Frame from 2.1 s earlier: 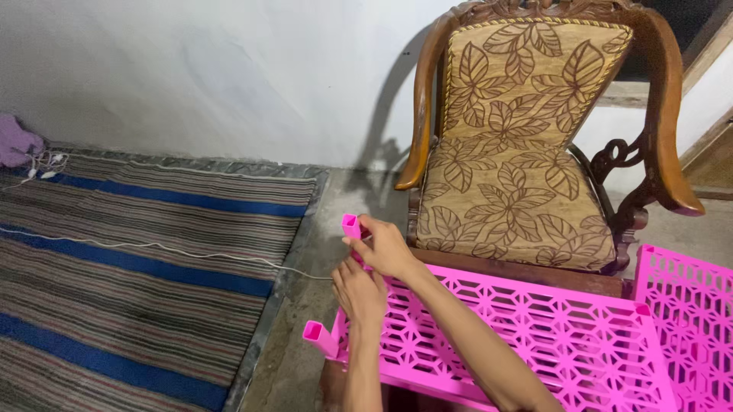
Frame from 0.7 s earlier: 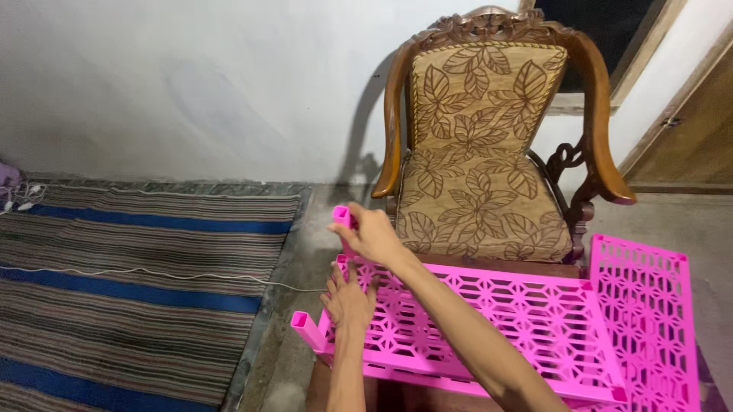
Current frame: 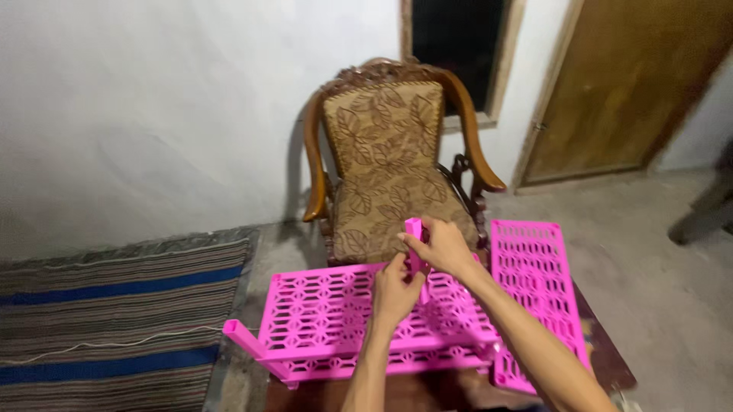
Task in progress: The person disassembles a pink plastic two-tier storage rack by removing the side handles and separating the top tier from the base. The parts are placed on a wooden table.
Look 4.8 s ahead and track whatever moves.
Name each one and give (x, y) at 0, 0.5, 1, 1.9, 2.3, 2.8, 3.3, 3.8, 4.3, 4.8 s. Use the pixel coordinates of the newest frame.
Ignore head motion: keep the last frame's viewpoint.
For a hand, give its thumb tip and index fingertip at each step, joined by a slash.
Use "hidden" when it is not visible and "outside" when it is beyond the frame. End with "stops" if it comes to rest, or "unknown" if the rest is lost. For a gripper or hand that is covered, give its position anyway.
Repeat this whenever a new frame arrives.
pink plastic square post: (417, 254) (538, 280) (617, 332) (587, 361) (584, 360) (590, 358) (596, 358) (606, 358) (600, 349) (600, 349)
left hand: (425, 270)/(414, 263) (538, 299)/(527, 288) (613, 349)/(596, 325) outside/(536, 361) (543, 410)/(534, 361) (557, 402)/(545, 352) (559, 398)/(546, 355) (562, 396)/(546, 355) (530, 332)/(519, 307) (373, 316)/(358, 299)
right hand: (401, 237)/(417, 233) (529, 280)/(539, 272) (608, 319)/(620, 314) (579, 350)/(590, 351) (578, 347)/(588, 356) (585, 355)/(598, 365) (591, 368)/(599, 371) (592, 351)/(603, 347) (537, 285)/(540, 277) (430, 281)/(433, 272)

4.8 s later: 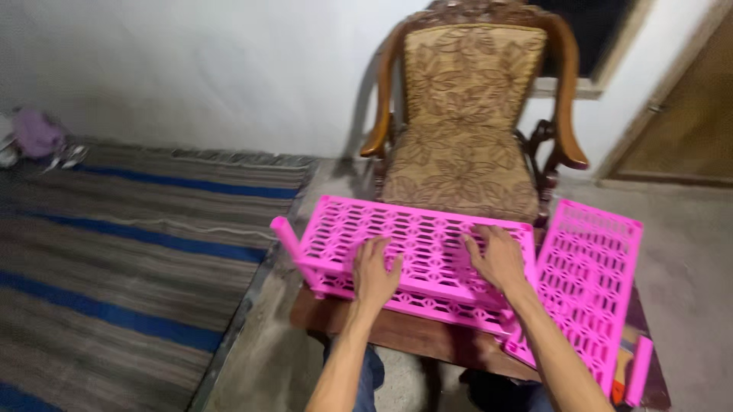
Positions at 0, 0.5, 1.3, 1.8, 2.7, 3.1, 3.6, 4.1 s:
left hand: (400, 257)/(389, 239) (302, 267)/(287, 263) (301, 252)/(297, 250) (298, 250)/(295, 245) (312, 260)/(299, 253) (315, 259)/(310, 257) (312, 258)/(311, 258) (309, 258)/(309, 255)
right hand: (466, 239)/(472, 230) (338, 254)/(344, 245) (274, 249)/(287, 247) (271, 243)/(288, 243) (259, 227)/(274, 239) stops

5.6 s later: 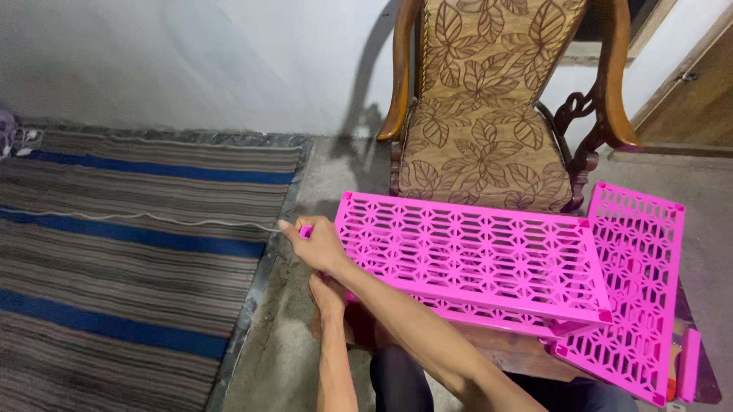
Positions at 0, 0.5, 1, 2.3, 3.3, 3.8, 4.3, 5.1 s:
pink plastic square post: (313, 241) (316, 237) (318, 240) (361, 219) (637, 271) outside (670, 350) (683, 349)
left hand: (337, 263)/(329, 257) (337, 259)/(332, 252) (341, 258)/(334, 252) (342, 245)/(338, 239) (621, 308)/(621, 288) (696, 370)/(681, 344) (655, 378)/(642, 357) (664, 349)/(655, 327)
right hand: (282, 224)/(302, 243) (286, 219)/(304, 239) (287, 220)/(307, 240) (332, 186)/(347, 209) (626, 289)/(634, 281) (727, 356)/outside (670, 358)/(680, 356) (640, 300)/(638, 295)

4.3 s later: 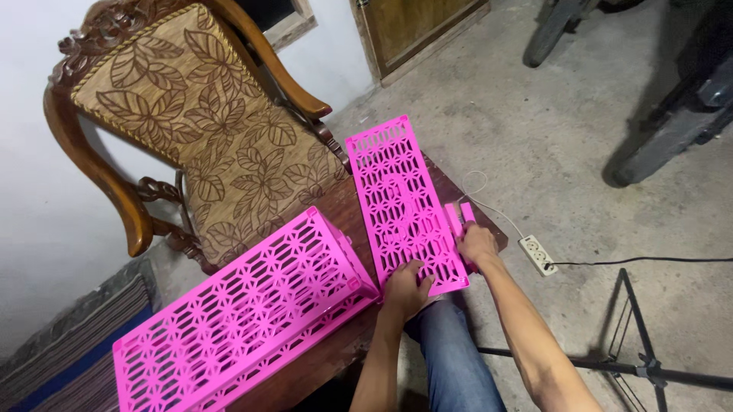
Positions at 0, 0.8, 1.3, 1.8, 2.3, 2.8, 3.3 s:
pink plastic square post: (457, 231) (442, 237) stops
left hand: (431, 278)/(421, 266) (373, 283)/(366, 267) (312, 319)/(284, 292) (307, 308)/(286, 268) (301, 306)/(294, 266) (355, 279)/(352, 253) (344, 293)/(345, 248)
right hand: (458, 239)/(464, 230) (372, 238)/(377, 231) (326, 267)/(342, 243) (328, 297)/(333, 255) (335, 281)/(337, 266) (341, 278)/(345, 269) (336, 289)/(343, 265)

